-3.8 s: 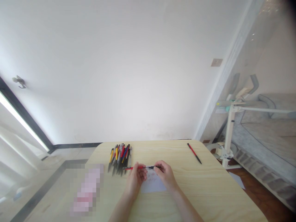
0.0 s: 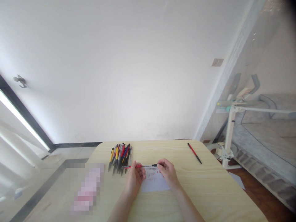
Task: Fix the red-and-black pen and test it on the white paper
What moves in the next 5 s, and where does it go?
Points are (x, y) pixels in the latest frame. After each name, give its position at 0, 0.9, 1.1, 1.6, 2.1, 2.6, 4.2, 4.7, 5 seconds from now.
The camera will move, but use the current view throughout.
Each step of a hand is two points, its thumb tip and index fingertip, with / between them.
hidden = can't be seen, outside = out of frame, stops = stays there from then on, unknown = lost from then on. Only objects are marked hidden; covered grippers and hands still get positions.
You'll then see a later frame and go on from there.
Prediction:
black pen tip section: (157, 165) (159, 162) (161, 161) (169, 164) stops
right hand: (158, 165)/(158, 166) (159, 163)/(159, 161) (162, 159)/(162, 160) (169, 161)/(169, 161) (170, 163)/(170, 162) (170, 165)/(169, 165) unknown

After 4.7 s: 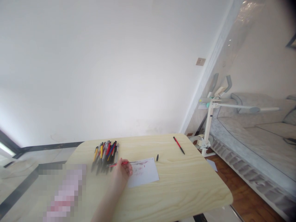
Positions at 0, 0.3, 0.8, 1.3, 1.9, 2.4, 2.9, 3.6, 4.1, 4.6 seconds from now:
small metal pen spring: hidden hidden hidden (136, 163) (137, 164) (137, 164) (137, 164) (137, 165) (139, 163) (144, 163)
left hand: (123, 158)/(128, 162) (123, 158)/(127, 162) (122, 158)/(127, 163) (125, 159)/(128, 163) (125, 160)/(129, 164) (131, 163)/(132, 166) (133, 164)/(134, 166) (133, 164)/(134, 167) stops

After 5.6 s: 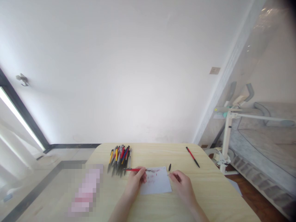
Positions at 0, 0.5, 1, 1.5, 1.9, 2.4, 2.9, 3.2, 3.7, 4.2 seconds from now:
right hand: (170, 174)/(171, 180) (173, 175)/(173, 178) (175, 174)/(171, 176) (174, 176)/(171, 175) (176, 178)/(174, 177) (175, 177)/(174, 180) (175, 176)/(175, 182) (174, 175)/(175, 182) (175, 175)/(175, 180) (155, 180)/(153, 183)

